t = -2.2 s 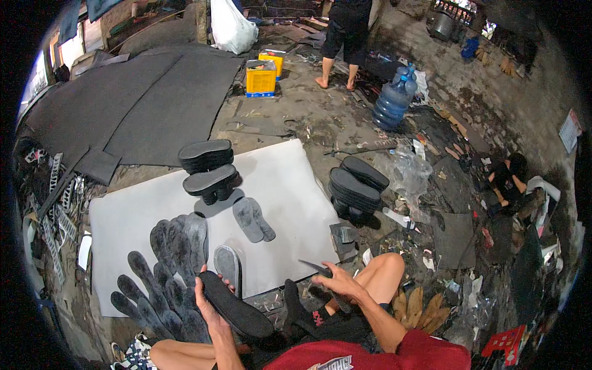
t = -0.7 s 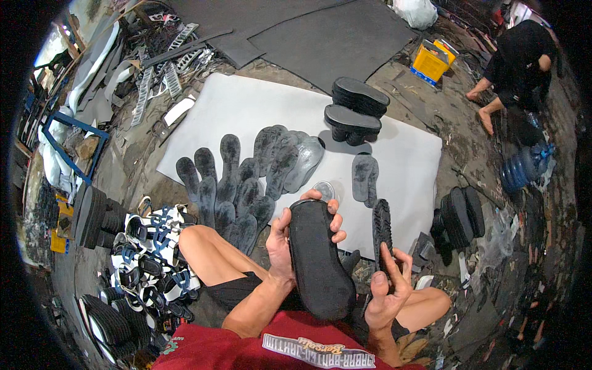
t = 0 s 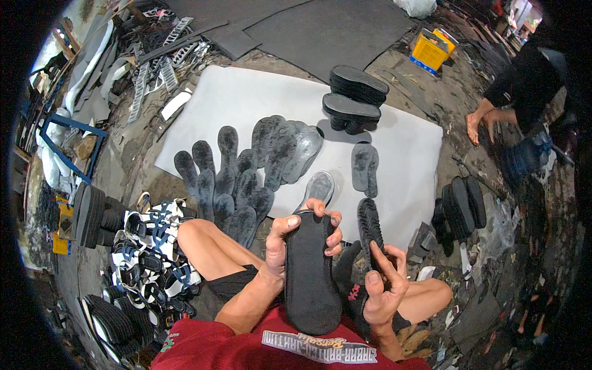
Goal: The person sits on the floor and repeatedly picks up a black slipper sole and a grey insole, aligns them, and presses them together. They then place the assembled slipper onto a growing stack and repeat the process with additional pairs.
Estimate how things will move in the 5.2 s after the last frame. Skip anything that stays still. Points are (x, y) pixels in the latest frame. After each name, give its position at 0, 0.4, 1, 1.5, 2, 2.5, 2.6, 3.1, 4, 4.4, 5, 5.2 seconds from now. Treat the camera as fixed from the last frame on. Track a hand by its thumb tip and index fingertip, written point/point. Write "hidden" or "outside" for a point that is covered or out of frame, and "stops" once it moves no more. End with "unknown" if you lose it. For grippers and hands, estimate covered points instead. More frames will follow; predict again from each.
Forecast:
black foam slipper sole: (311, 273) (312, 275) (307, 251) (315, 253) (314, 252) (325, 250) (322, 247) (344, 236) (361, 268) (349, 275) (343, 279) (342, 279)
thin treaded rubber sole: (372, 239) (371, 236) (341, 251) (337, 251) (335, 249) (331, 248) (327, 245) (345, 240) (363, 271) (352, 276) (344, 279) (344, 279)
left hand: (290, 214)/(317, 216) (303, 207)/(330, 214) (286, 223)/(322, 192) (300, 234)/(337, 193) (303, 230)/(338, 192) (306, 219)/(337, 197) (313, 215)/(333, 194) (263, 206)/(307, 209) (348, 258)/(371, 286) (338, 243)/(363, 244) (342, 233)/(361, 237) (344, 235)/(363, 239)
right hand: (365, 274)/(373, 245) (367, 271)/(377, 241) (323, 289)/(341, 259) (319, 289)/(337, 259) (321, 287)/(336, 255) (317, 281)/(331, 248) (317, 279)/(329, 242) (402, 236)/(400, 229) (404, 238)/(408, 233) (372, 247)/(375, 240) (365, 252)/(371, 246) (365, 253)/(370, 244)

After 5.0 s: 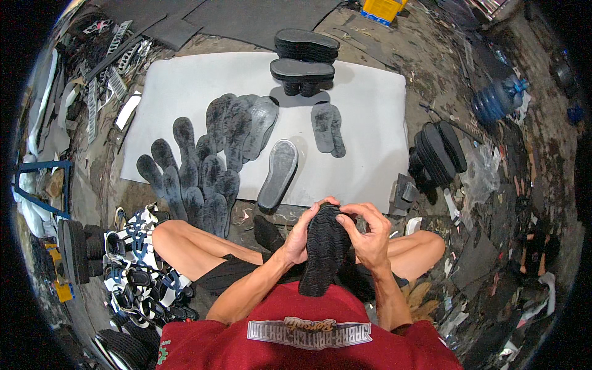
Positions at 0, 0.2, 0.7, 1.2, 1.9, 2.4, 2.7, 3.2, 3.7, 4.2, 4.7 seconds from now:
black foam slipper sole: (324, 250) (323, 250) (320, 253) (313, 254) (313, 259) (310, 251) (309, 219) (309, 206) (309, 179) (289, 168) (311, 170)
thin treaded rubber sole: (325, 250) (325, 250) (321, 254) (310, 256) (308, 260) (305, 251) (306, 220) (307, 205) (307, 178) (288, 168) (315, 172)
left hand: (313, 201)/(334, 201) (314, 203)/(336, 203) (319, 216)/(332, 207) (303, 198)/(304, 202) (299, 194)/(296, 208) (291, 179)/(294, 197) (277, 170)/(292, 188) (275, 187)/(289, 188) (286, 186)/(292, 187) (277, 190)/(293, 194) (289, 194)/(302, 206)
right hand: (340, 217)/(346, 209) (341, 218)/(344, 208) (337, 219)/(347, 206) (313, 197)/(315, 203) (310, 190)/(310, 202) (316, 183)/(313, 197) (336, 180)/(323, 190) (341, 179)/(325, 187) (335, 182)/(322, 205) (329, 175)/(318, 177) (321, 166)/(307, 169)

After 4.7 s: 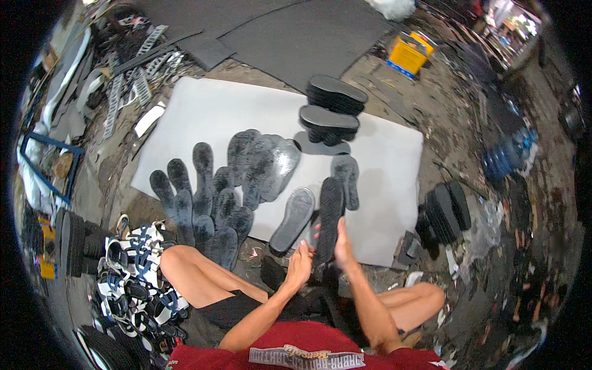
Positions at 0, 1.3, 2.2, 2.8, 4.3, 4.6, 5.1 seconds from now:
black foam slipper sole: (328, 224) (337, 116) stops
black foam slipper sole: (293, 219) (293, 219) (293, 219) (294, 208) (306, 211) (308, 225) (262, 286)
thin treaded rubber sole: (342, 173) (344, 178) (339, 270) (366, 295) (374, 318) (351, 301) (344, 300)
left hand: (302, 242)/(312, 253) (300, 257)/(297, 266) (358, 261)/(330, 237) (295, 230)/(275, 215) (305, 234)/(286, 215) (312, 242)/(291, 224) (219, 265)/(241, 238)
right hand: (337, 220)/(322, 220) (339, 200)/(353, 194) (366, 276)/(345, 266) (391, 286)/(361, 275) (400, 301)/(376, 292) (373, 287)/(351, 280) (367, 287)/(341, 279)

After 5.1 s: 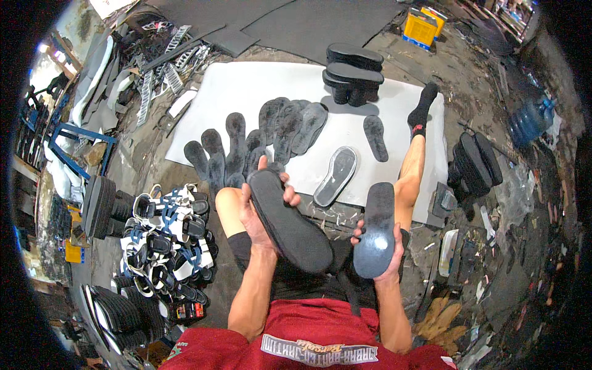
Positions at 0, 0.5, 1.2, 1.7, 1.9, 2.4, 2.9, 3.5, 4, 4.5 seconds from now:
black foam slipper sole: (289, 222) (292, 257) (296, 257) (304, 247) (318, 243) (355, 272) (357, 277) (341, 272) (331, 278) (324, 245)
thin treaded rubber sole: (376, 231) (332, 251) (331, 250) (311, 248) (318, 248) (358, 276) (358, 282) (335, 279) (326, 286) (310, 255)
left hand: (244, 184)/(267, 160) (270, 219)/(316, 174) (286, 233)/(327, 186) (270, 218)/(291, 183) (233, 231)/(276, 214) (337, 261)/(368, 287) (333, 273)/(366, 300) (329, 242)/(357, 237) (327, 260)/(341, 249) (297, 223)/(307, 232)
right hand: (401, 223)/(372, 215) (316, 298)/(337, 263) (316, 291)/(332, 259) (341, 268)/(363, 233) (382, 246)/(384, 243) (389, 239)/(395, 234) (390, 247)/(396, 243) (346, 263)/(364, 250) (336, 265)/(351, 254) (315, 244)/(327, 240)

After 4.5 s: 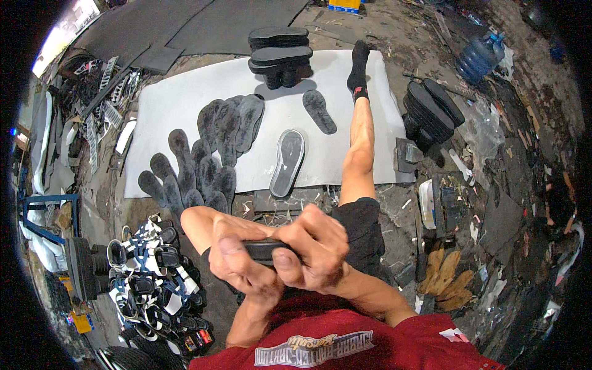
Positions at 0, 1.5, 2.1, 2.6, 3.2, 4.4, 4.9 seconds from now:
black foam slipper sole: (266, 250) (276, 193) (278, 169) (293, 202) (289, 211) (285, 46) (285, 46)
thin treaded rubber sole: (266, 259) (278, 196) (281, 169) (292, 203) (284, 214) hidden hidden
left hand: (238, 231)/(259, 234) (243, 197)/(238, 189) (270, 203)/(270, 199) (236, 182)/(254, 163) (220, 157)/(261, 171) (270, 116)/(272, 126) (296, 209)/(287, 200)
right hand: (267, 247)/(280, 238) (314, 203)/(307, 208) (323, 182)/(308, 190) (315, 199)/(307, 227) (300, 242)/(301, 218) (340, 168)/(336, 173) (315, 134)/(331, 115)

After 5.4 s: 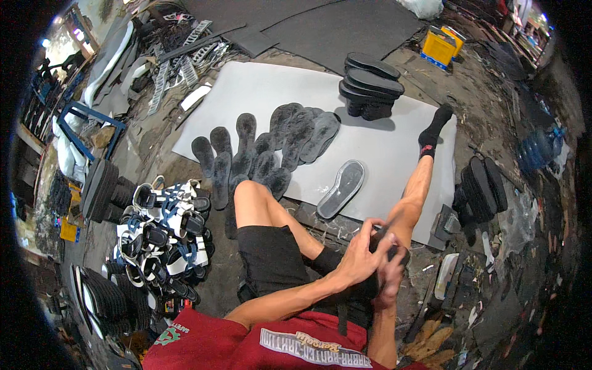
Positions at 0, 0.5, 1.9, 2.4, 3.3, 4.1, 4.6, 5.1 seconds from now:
black foam slipper sole: (341, 189) (341, 187) (305, 250) (305, 247) (303, 233) (362, 277) (360, 274) (347, 282)
thin treaded rubber sole: (383, 246) (372, 253) (326, 250) (326, 247) (306, 233) (364, 280) (361, 278) (346, 286)
left hand: (390, 237)/(384, 227) (334, 217)/(319, 193) (289, 222)/(329, 188) (295, 221)/(329, 187) (265, 216)/(276, 177) (343, 269)/(368, 299) (343, 279)/(365, 282) (357, 258)/(367, 244)
right hand: (397, 262)/(396, 237) (400, 250)/(369, 237) (314, 290)/(327, 261) (315, 286)/(326, 259) (349, 268)/(360, 245) (398, 247)/(399, 242) (388, 249)/(391, 242) (365, 267)/(378, 259)

